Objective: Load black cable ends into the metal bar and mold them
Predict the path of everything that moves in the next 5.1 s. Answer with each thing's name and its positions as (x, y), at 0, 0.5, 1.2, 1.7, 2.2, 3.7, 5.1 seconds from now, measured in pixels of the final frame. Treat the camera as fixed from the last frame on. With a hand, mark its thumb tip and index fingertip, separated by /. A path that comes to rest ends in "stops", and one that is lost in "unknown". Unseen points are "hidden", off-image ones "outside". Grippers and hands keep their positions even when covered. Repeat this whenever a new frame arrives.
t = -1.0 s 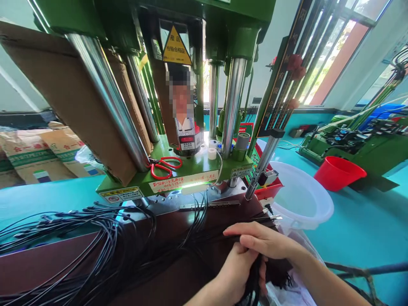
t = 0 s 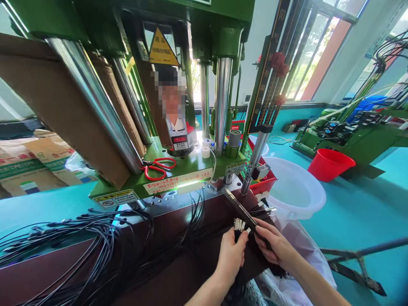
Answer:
bunch of black cables with bare metal plugs: (239, 238) (244, 238) (240, 235) (235, 242) (239, 241) (234, 250) (235, 255)
long slotted metal bar: (244, 212) (246, 214) (246, 216) (247, 216) (242, 217) (242, 221) (239, 224)
left hand: (249, 227)/(245, 238) (256, 234)/(251, 242) (251, 227)/(245, 238) (234, 218)/(238, 230) (248, 224)/(243, 242) (222, 214)/(223, 223) (225, 214)/(219, 232)
right hand: (256, 227)/(248, 219) (255, 229)/(247, 220) (256, 231)/(247, 219) (257, 227)/(248, 218) (257, 232)/(245, 222) (257, 231)/(246, 222) (257, 236)/(245, 227)

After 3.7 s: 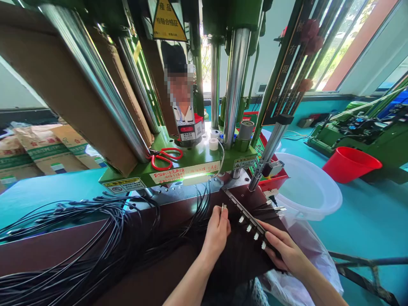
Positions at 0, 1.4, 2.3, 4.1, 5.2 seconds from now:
bunch of black cables with bare metal plugs: (239, 247) (239, 252) (233, 233) (226, 214) (226, 214)
long slotted metal bar: (249, 218) (246, 222) (239, 203) (216, 198) (216, 198)
bunch of black cables with molded plugs: (201, 211) (201, 211) (201, 211) (203, 191) (204, 187)
left hand: (228, 209)/(228, 219) (231, 210)/(224, 228) (217, 244)/(219, 245) (195, 176)/(200, 174) (195, 173)/(202, 172)
right hand: (265, 231)/(253, 220) (264, 236)/(251, 225) (245, 205)/(237, 202) (201, 176)/(199, 172) unknown

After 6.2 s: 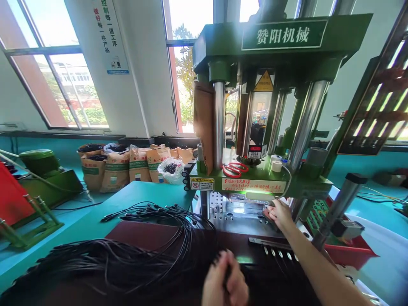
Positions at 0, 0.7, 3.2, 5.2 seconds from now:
bunch of black cables with bare metal plugs: (280, 270) (280, 270) (254, 228) (253, 228)
bunch of black cables with molded plugs: (224, 276) (178, 234) hidden hidden
long slotted metal bar: hidden (263, 227) (246, 210) (246, 210)
left hand: (223, 249)/(228, 260) (192, 205)/(185, 218) (238, 202)/(238, 206) (245, 203)/(245, 203)
right hand: (271, 196)/(269, 201) (288, 237)/(283, 234) (260, 202)/(259, 198) (247, 203)/(248, 201)

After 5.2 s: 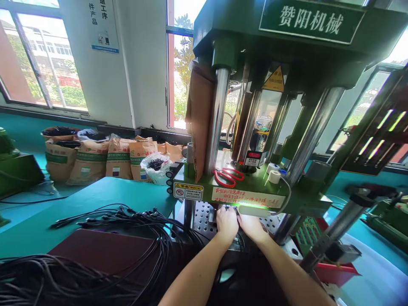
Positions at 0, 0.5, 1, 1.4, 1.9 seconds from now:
right hand: (236, 214)/(237, 212) (230, 208)/(232, 205) (236, 221)/(235, 214) (236, 220)/(235, 218) (239, 214)/(238, 216)

